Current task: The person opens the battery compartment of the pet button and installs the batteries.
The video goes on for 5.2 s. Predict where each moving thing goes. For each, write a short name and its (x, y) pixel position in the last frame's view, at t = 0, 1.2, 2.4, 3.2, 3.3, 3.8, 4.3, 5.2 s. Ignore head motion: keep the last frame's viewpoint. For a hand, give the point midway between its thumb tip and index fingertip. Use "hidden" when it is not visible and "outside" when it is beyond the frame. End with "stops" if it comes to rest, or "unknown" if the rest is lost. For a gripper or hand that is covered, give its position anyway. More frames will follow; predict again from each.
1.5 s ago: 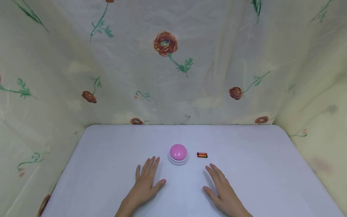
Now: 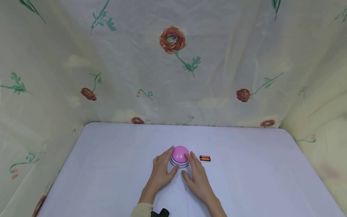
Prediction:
pink and white pet button: (180, 156) (179, 158) (178, 162) (176, 163) (176, 163) (176, 162) (175, 164) (176, 166)

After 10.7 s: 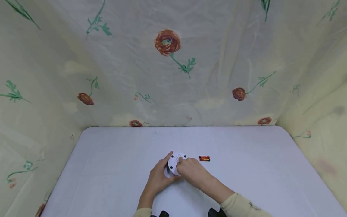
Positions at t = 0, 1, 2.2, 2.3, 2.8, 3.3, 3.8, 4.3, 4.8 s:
white battery cover: hidden hidden (176, 167) (177, 167) (177, 168) (178, 168) (179, 170) (181, 172) (184, 175)
right hand: (188, 164) (185, 164) (186, 165) (186, 165) (187, 166) (188, 167) (188, 169) (191, 171) (194, 173)

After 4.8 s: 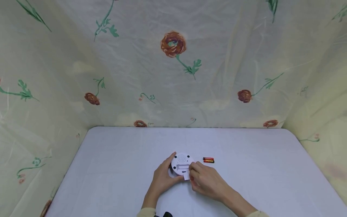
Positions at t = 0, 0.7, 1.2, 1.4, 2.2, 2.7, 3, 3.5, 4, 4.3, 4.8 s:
white battery cover: (188, 176) (191, 190) (190, 199) (190, 200) (193, 200) stops
red and black battery: (209, 162) (209, 162) (209, 162) (209, 162) (209, 162) (209, 163) (209, 164) (208, 164) (208, 160) (200, 161) (198, 163)
right hand: (198, 175) (201, 187) (198, 196) (198, 198) (217, 158) (216, 161) (216, 160) (215, 161) (214, 157) (208, 157) (206, 158)

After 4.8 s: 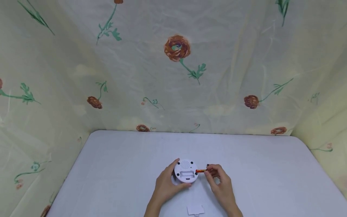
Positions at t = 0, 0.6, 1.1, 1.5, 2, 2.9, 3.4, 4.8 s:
red and black battery: (201, 171) (197, 174) (196, 174) (193, 174) (190, 174) stops
right hand: (210, 166) (204, 169) (204, 169) (203, 170) (200, 171) (200, 173) (199, 173) (214, 163)

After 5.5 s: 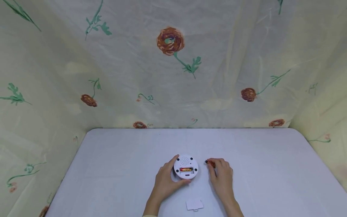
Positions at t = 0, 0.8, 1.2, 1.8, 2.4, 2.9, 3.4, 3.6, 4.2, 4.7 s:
red and black battery: (210, 163) (205, 163) (202, 164) (198, 167) (195, 170) (191, 171) (189, 171) (188, 171) (193, 174) (193, 173)
right hand: (212, 158) (207, 159) (206, 160) (202, 163) (198, 166) (195, 167) (193, 167) (193, 167) (197, 158) (195, 158)

